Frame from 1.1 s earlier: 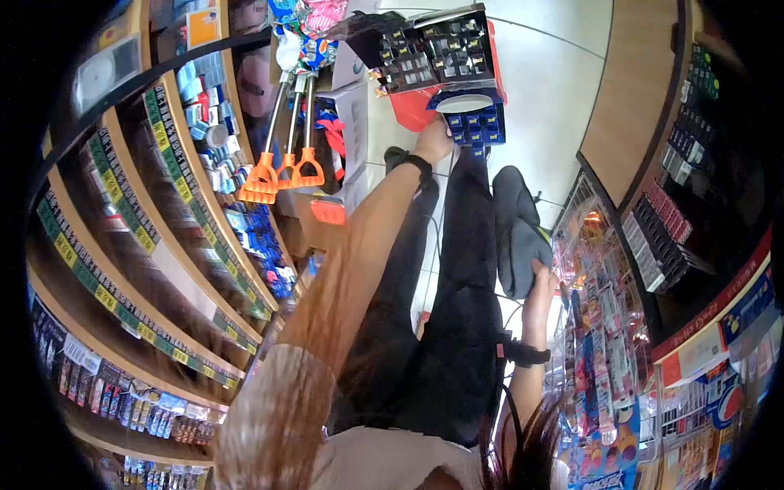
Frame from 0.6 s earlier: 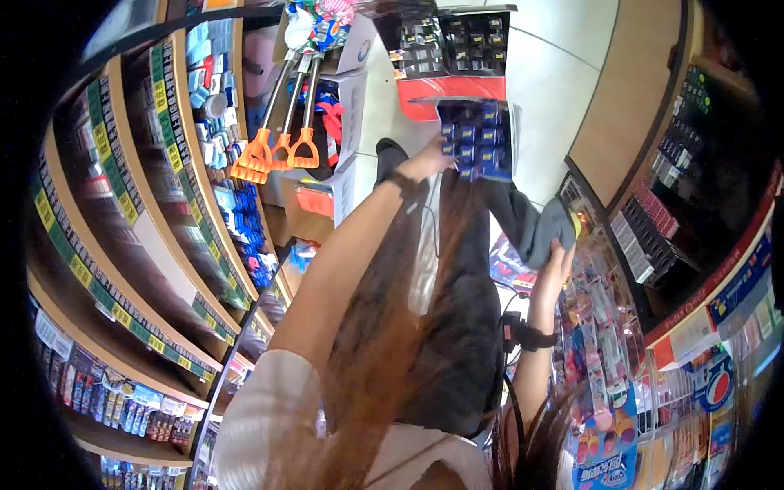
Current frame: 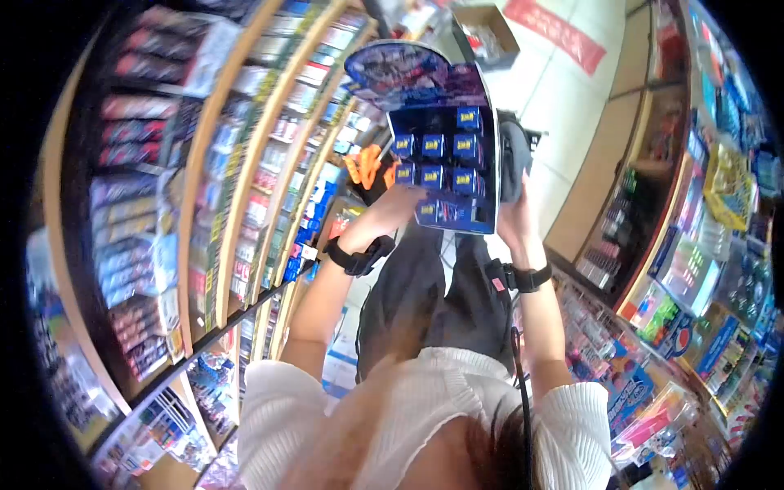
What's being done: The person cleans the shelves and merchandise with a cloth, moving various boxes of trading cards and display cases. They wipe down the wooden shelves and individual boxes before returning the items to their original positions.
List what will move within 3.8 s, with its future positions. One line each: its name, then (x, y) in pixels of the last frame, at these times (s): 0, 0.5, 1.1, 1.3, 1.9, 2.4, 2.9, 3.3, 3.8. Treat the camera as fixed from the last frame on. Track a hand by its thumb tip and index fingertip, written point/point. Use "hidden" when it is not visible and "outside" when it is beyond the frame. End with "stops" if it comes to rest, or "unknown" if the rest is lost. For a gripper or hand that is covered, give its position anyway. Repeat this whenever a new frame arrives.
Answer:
blue cardboard display box: (441, 153) (370, 124) (365, 82) (400, 49) (420, 41) (424, 50) (426, 80) (361, 84) (388, 81)
dark gray and yellow cloth: (514, 153) (476, 141) (492, 60) (452, 192) (457, 183) (405, 199) (332, 241) (345, 237) (333, 241)
slim blue pen box: (468, 118) hidden hidden hidden hidden (450, 12) (441, 29) (458, 8) (471, 82)
left hand: (414, 199)/(427, 191) (337, 183)/(314, 141) (366, 150)/(379, 129) (381, 113)/(404, 116) (401, 114)/(431, 120) (401, 128)/(421, 111) (395, 137)/(339, 99) (364, 144)/(333, 116) (364, 145)/(315, 112)
right hand: (515, 169)/(491, 158) (494, 118)/(474, 87) (501, 78)/(506, 73) (482, 97)/(448, 103) (477, 75)/(448, 87) (468, 73)/(451, 85) (413, 14)/(459, 15) outside (440, 81)/(467, 56)

